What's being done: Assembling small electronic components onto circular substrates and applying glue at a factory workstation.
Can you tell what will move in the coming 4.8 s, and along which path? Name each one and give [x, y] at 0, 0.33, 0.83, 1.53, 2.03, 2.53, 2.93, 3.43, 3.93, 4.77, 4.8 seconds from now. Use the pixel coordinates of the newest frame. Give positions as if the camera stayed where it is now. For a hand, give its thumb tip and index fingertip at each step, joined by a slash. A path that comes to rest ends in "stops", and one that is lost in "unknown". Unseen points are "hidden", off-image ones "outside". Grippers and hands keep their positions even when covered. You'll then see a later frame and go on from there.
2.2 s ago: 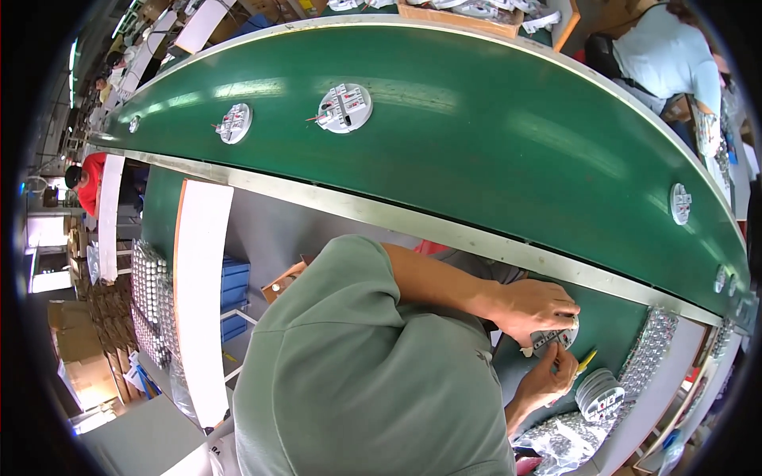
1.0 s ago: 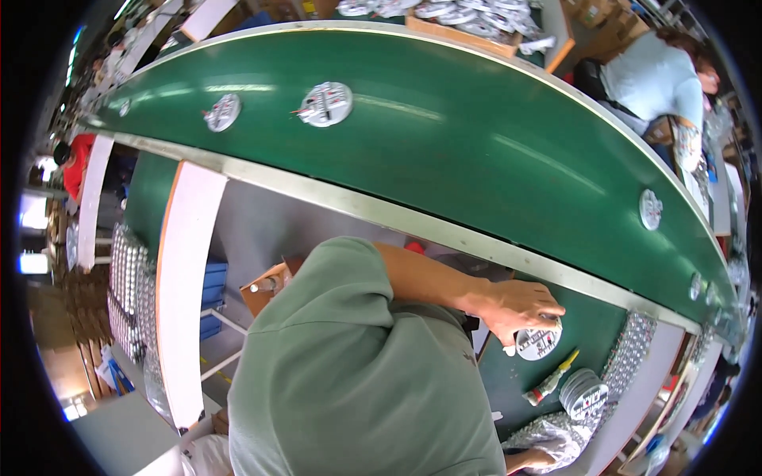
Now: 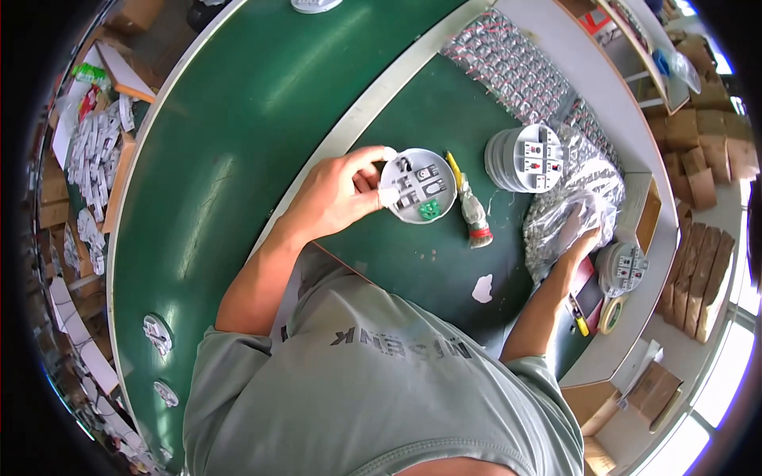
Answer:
round gray plastic base: [418, 186] [426, 189] [423, 201] [422, 219] [424, 227] [425, 227] [417, 226] [409, 234] [389, 228] [298, 47] [298, 47]
round gray plastic base: [316, 4] [316, 4] [316, 4] [316, 4] [316, 4] [316, 4] [316, 4] [316, 4] [316, 4] [316, 4] [245, 62]
left hand: [389, 196]/[388, 152] [391, 182]/[390, 145] [392, 177]/[406, 159] [396, 190]/[410, 173] [396, 194]/[413, 176] [397, 193]/[416, 176] [394, 192]/[411, 174] [391, 197]/[407, 178] [383, 193]/[396, 173] [279, 34]/[276, 20] [270, 37]/[270, 24]

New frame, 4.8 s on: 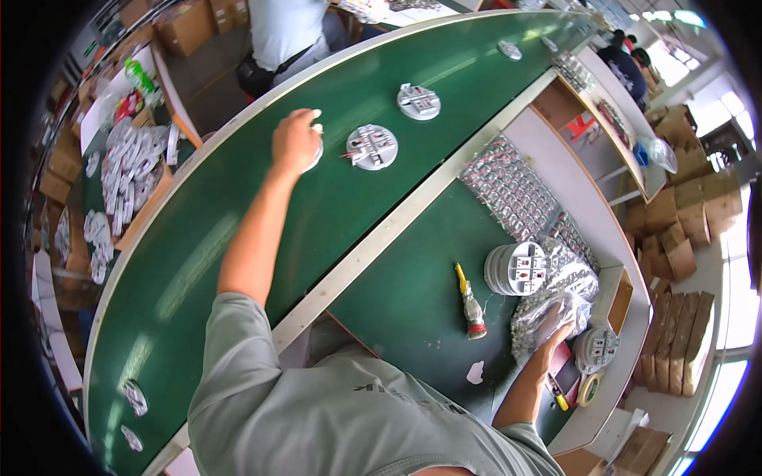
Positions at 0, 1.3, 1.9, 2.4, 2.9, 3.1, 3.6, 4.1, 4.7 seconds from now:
round gray plastic base: [305, 151] [427, 308] [422, 312] [424, 313] [426, 310] stops
small metal component with red and black wires: hidden hidden hidden hidden [532, 183] [483, 246] [452, 247] [404, 316] [403, 316]
left hand: [323, 131]/[325, 119] [399, 304]/[409, 288] [415, 344]/[408, 289] [414, 348]/[409, 293] [420, 346]/[411, 290] [422, 344]/[412, 288] [403, 338]/[401, 274] [396, 330]/[410, 280] [398, 325]/[412, 278]
right hand: [557, 302]/[562, 299] [430, 324]/[433, 315] [552, 210]/[549, 195] [519, 164]/[516, 150] [527, 189]/[528, 179] [490, 247]/[490, 238] [446, 264]/[450, 254] [420, 327]/[417, 321] [415, 327]/[411, 319]

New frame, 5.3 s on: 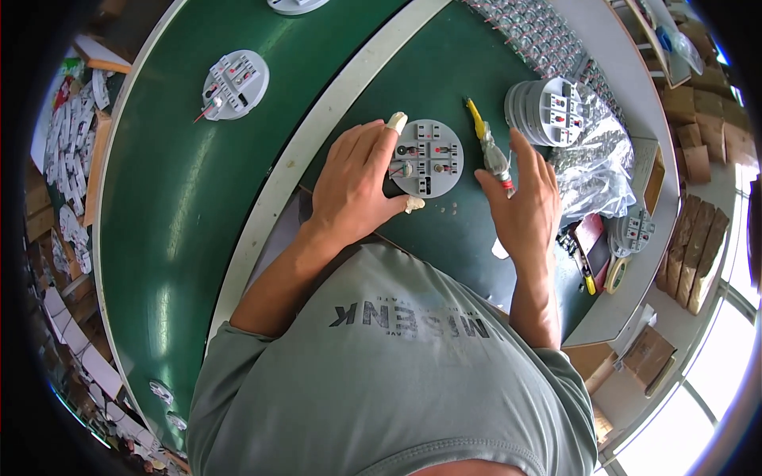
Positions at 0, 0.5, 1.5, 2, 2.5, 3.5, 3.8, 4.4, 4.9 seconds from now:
round gray plastic base: [425, 158] [425, 157] [439, 145] [445, 140] [439, 127] [463, 121] [462, 117] [463, 107] [467, 75]
glue bottle with yellow nozzle and red band: [493, 152] [464, 180] [468, 178] [527, 167] [514, 118] stops
right hand: [489, 170]/[498, 141] [419, 186]/[448, 157] [437, 167]/[458, 147] [496, 153]/[521, 131] [481, 141]/[485, 120] [480, 132]/[481, 124] [484, 133]/[488, 124] [598, 166]/[596, 159] [583, 156]/[587, 151]

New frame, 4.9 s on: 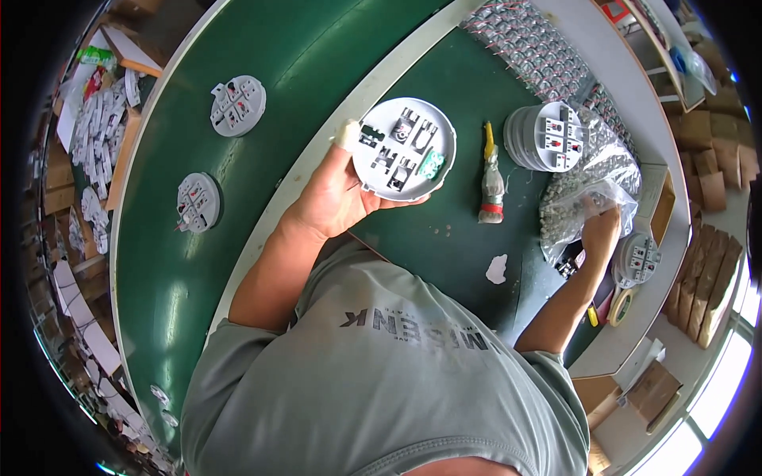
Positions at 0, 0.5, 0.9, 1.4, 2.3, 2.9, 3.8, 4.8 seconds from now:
round gray plastic base: [404, 149] [414, 161] [411, 154] [413, 145] [410, 123] [400, 106] [312, 31] [316, 38]
round gray plastic base: [238, 106] [238, 106] [238, 106] [238, 106] [238, 106] [238, 106] [238, 106] [405, 104]
left hand: [342, 120]/[411, 126] [369, 129]/[409, 146] [370, 125]/[407, 145] [372, 116]/[408, 142] [379, 100]/[408, 126] [379, 86]/[400, 121] [311, 54]/[294, 38] [367, 105]/[376, 87]
right hand: [586, 200]/[593, 192] [592, 190]/[598, 191] [592, 188]/[597, 188] [594, 180]/[602, 182] [595, 165]/[615, 178] [587, 154]/[609, 167] [582, 145]/[593, 150] [552, 175]/[557, 169]

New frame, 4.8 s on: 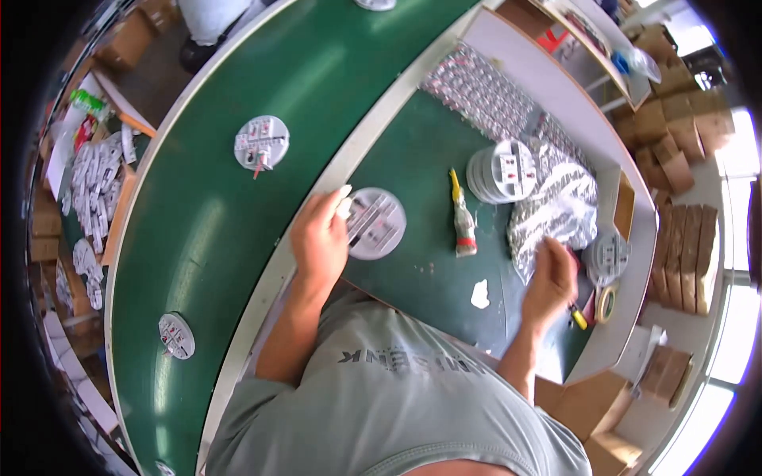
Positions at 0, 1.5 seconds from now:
round gray plastic base: [371, 223] [401, 216]
left hand: [332, 210]/[338, 189] [393, 241]/[373, 199]
right hand: [542, 249]/[547, 240] [481, 66]/[473, 57]

